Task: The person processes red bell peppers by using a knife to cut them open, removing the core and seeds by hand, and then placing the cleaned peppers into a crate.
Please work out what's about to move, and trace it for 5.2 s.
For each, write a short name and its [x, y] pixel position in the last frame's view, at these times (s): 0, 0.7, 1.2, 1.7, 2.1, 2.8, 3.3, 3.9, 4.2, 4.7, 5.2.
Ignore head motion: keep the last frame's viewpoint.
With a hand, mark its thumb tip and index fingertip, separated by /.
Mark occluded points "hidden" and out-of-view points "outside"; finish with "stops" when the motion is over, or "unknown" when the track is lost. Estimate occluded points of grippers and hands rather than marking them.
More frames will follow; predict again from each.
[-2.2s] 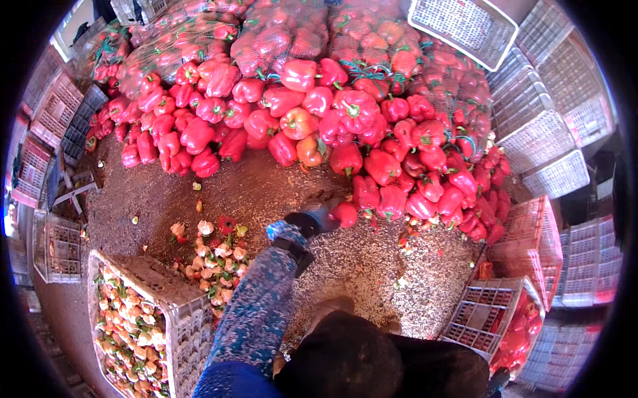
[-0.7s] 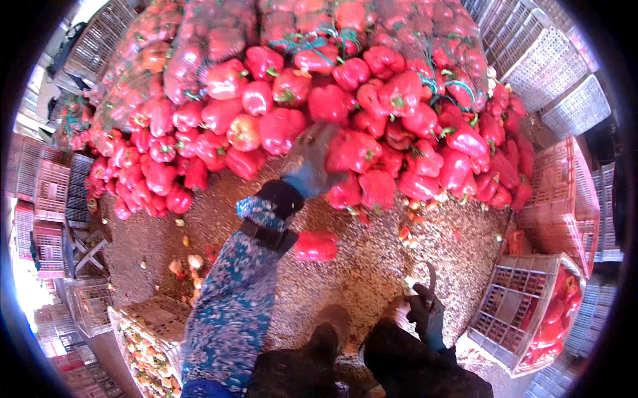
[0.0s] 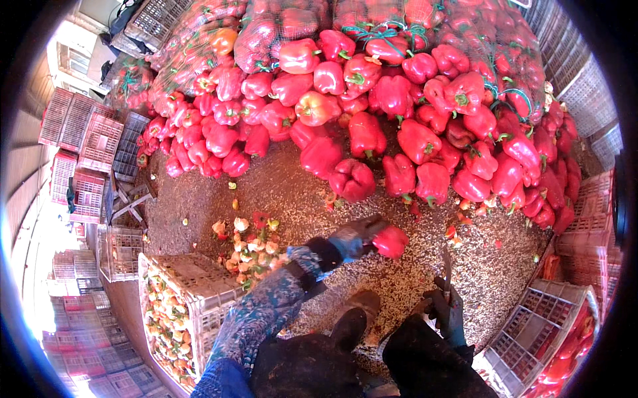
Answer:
curved knife: [447, 273] [437, 257] [431, 249] [419, 267] [421, 269] [423, 274] [425, 281] [448, 263] [436, 264] [448, 266] [456, 272]
red bell pepper: [390, 241] [420, 245] [417, 242] [415, 248] [417, 250] [411, 264] [412, 268] [420, 257] [430, 270] [422, 282] [409, 261]
left hand: [377, 248]/[387, 222] [415, 241]/[404, 219] [415, 241]/[400, 219] [414, 243]/[400, 223] [415, 244]/[401, 224] [406, 275]/[406, 251] [408, 282]/[410, 253] [411, 274]/[412, 245] [413, 290]/[423, 255] [413, 306]/[424, 266] [388, 250]/[401, 247]
right hand: [437, 291]/[439, 280] [427, 271]/[430, 265] [424, 259]/[426, 266] [411, 276]/[409, 287] [422, 301]/[421, 303] [411, 279]/[427, 257] [411, 283]/[428, 259] [434, 269]/[435, 266] [413, 281]/[416, 275] [424, 288]/[419, 282] [437, 278]/[458, 257]

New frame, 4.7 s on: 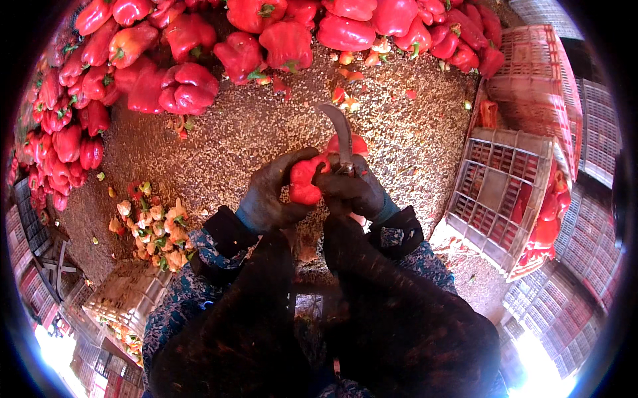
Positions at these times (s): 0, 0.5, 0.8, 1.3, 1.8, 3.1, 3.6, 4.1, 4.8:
curved knife: [343, 141] [360, 145] [312, 141] [318, 158] [324, 164] [307, 175] [309, 176] [339, 160] [573, 261]
red bell pepper: [315, 175] [285, 156] [287, 172] [292, 191] [295, 196] [285, 203] [286, 203] [299, 189] [565, 229]
left hand: [318, 211]/[311, 152] [250, 155]/[275, 141] [255, 166]/[286, 151] [284, 183]/[279, 153] [292, 185]/[293, 174] [285, 186]/[284, 180] [234, 162]/[247, 154] [266, 189]/[285, 179] [212, 170]/[216, 157]
right hand: [321, 182]/[314, 176] [336, 161]/[355, 125] [313, 159]/[316, 123] [315, 173]/[318, 152] [315, 174]/[316, 159] [296, 205]/[295, 199] [300, 207]/[300, 200] [321, 194]/[321, 194] [569, 246]/[569, 247]

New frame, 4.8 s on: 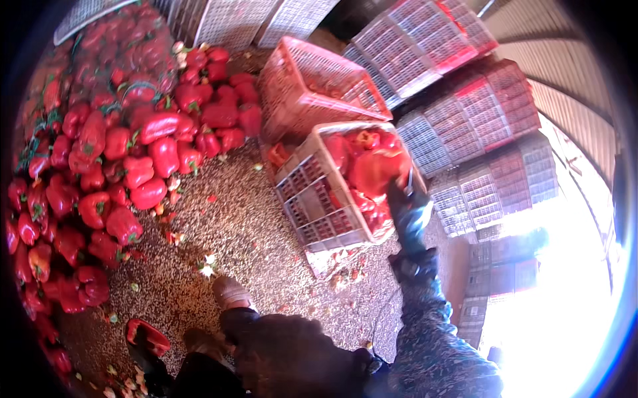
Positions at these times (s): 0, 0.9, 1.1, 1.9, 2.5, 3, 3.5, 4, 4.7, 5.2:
curved knife: [410, 179] [322, 245] [439, 187] hidden hidden hidden hidden hidden hidden hidden
red bell pepper: [379, 171] [283, 251] [414, 181] [399, 176] [399, 176] hidden hidden hidden hidden hidden
orange-red bell pepper: hidden hidden hidden hidden hidden hidden hidden hidden [84, 324] [98, 310]
red bell pepper: hidden hidden hidden hidden hidden hidden hidden [68, 353] [136, 330] [136, 342]
left hand: [137, 333]/[134, 323] [180, 302]/[172, 264] [150, 297]/[149, 279] [136, 315]/[136, 300] [131, 321]/[131, 306] [146, 324]/[141, 310] [124, 370]/[114, 369] unknown
right hand: [391, 178]/[395, 177] [292, 259]/[286, 251] [420, 194]/[414, 194] [366, 189]/[385, 167] [392, 212]/[396, 185] [385, 211]/[382, 193] [316, 218]/[308, 200] [209, 250]/[194, 240] [185, 270]/[173, 260] [187, 276]/[178, 267]

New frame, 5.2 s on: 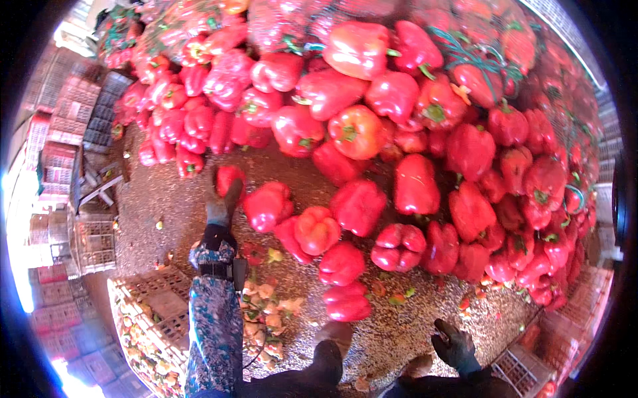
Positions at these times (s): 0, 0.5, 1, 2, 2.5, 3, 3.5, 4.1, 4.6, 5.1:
curved knife: hidden hidden hidden [462, 350] [471, 353] [483, 345] [487, 338] [483, 339] [487, 334] [453, 350]
red bell pepper: [230, 181] [304, 198] [304, 188] [465, 330] [473, 336] [475, 342] [470, 322] [477, 325] stops
left hand: [236, 181]/[211, 166] [299, 205]/[286, 183] [287, 201]/[292, 169] [465, 326]/[465, 306] [467, 339]/[474, 315] [465, 336]/[481, 336] [461, 320]/[464, 308] [468, 329]/[474, 309] [469, 330]/[475, 311] [475, 333]/[476, 310]
right hand: [436, 339]/[440, 324] [431, 340]/[439, 320] [433, 358]/[444, 341] [453, 361]/[445, 356] [466, 359]/[460, 355] [475, 351]/[466, 346] [477, 347]/[475, 337] [475, 350]/[471, 349] [483, 343]/[471, 348] [448, 354]/[443, 355]

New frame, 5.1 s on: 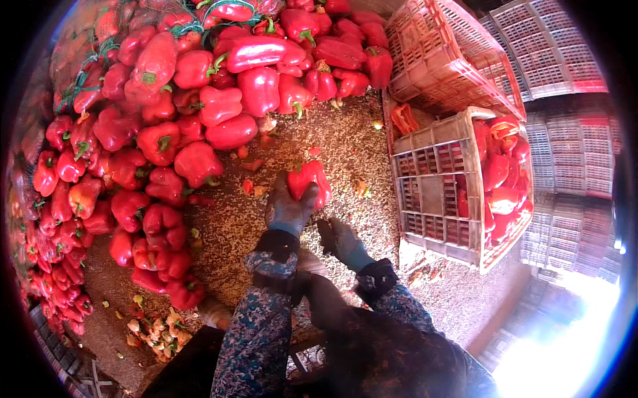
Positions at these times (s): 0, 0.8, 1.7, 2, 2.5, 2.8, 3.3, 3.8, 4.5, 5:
curved knife: [326, 219] [327, 192] [354, 185] [335, 184] [339, 195] [354, 191] [376, 196] [353, 208] [548, 224] [441, 224]
red bell pepper: [310, 184] [304, 194] [323, 221] [311, 204] [324, 212] [310, 217] [303, 224] [303, 231] [206, 214] [278, 228]
left hand: [314, 189]/[293, 172] [312, 212]/[284, 175] [298, 232]/[303, 207] [322, 224]/[293, 191] [325, 230]/[308, 203] [312, 239]/[299, 209] [278, 239]/[288, 217] [282, 235]/[274, 216] [206, 216]/[190, 200] [253, 227]/[272, 204]
right hand: [322, 228]/[325, 232] [313, 208]/[321, 182] [357, 204]/[340, 199] [343, 199]/[331, 204] [321, 231]/[323, 234] [346, 222]/[333, 222] [348, 218]/[355, 199] [334, 232]/[334, 233] [529, 233]/[524, 223] [422, 243]/[431, 210]

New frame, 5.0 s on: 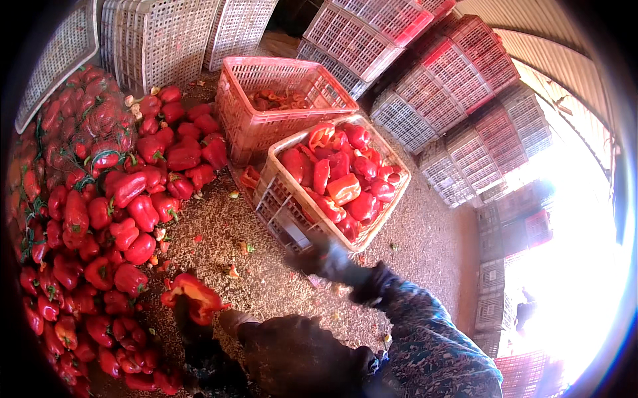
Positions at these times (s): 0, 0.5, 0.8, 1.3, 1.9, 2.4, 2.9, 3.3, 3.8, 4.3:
curved knife: [299, 239] [317, 231] [301, 250] [272, 284] [205, 270] [186, 274] [194, 271] [194, 281] [211, 288] hidden
red bell pepper: [194, 297] [284, 240] [384, 136] hidden hidden hidden hidden hidden hidden hidden
red bell pepper: [131, 280] [131, 280] [131, 280] [131, 280] [172, 278] [178, 285] [187, 281] [190, 280] stops
left hand: [178, 301]/[183, 282] [217, 273]/[216, 254] [200, 289]/[198, 278] [147, 303]/[132, 297] [168, 282]/[155, 285] [171, 285]/[160, 280] [177, 283]/[166, 278] [182, 281]/[172, 278] [184, 275]/[175, 274] [171, 284]/[175, 279]
right hand: [290, 259]/[288, 233] [295, 252]/[291, 242] [388, 144]/[392, 144] [274, 299]/[260, 282] [208, 282]/[207, 281] [192, 291]/[193, 291] [202, 285]/[208, 288] [203, 295]/[204, 290] [217, 299]/[223, 299] [220, 305]/[222, 299]

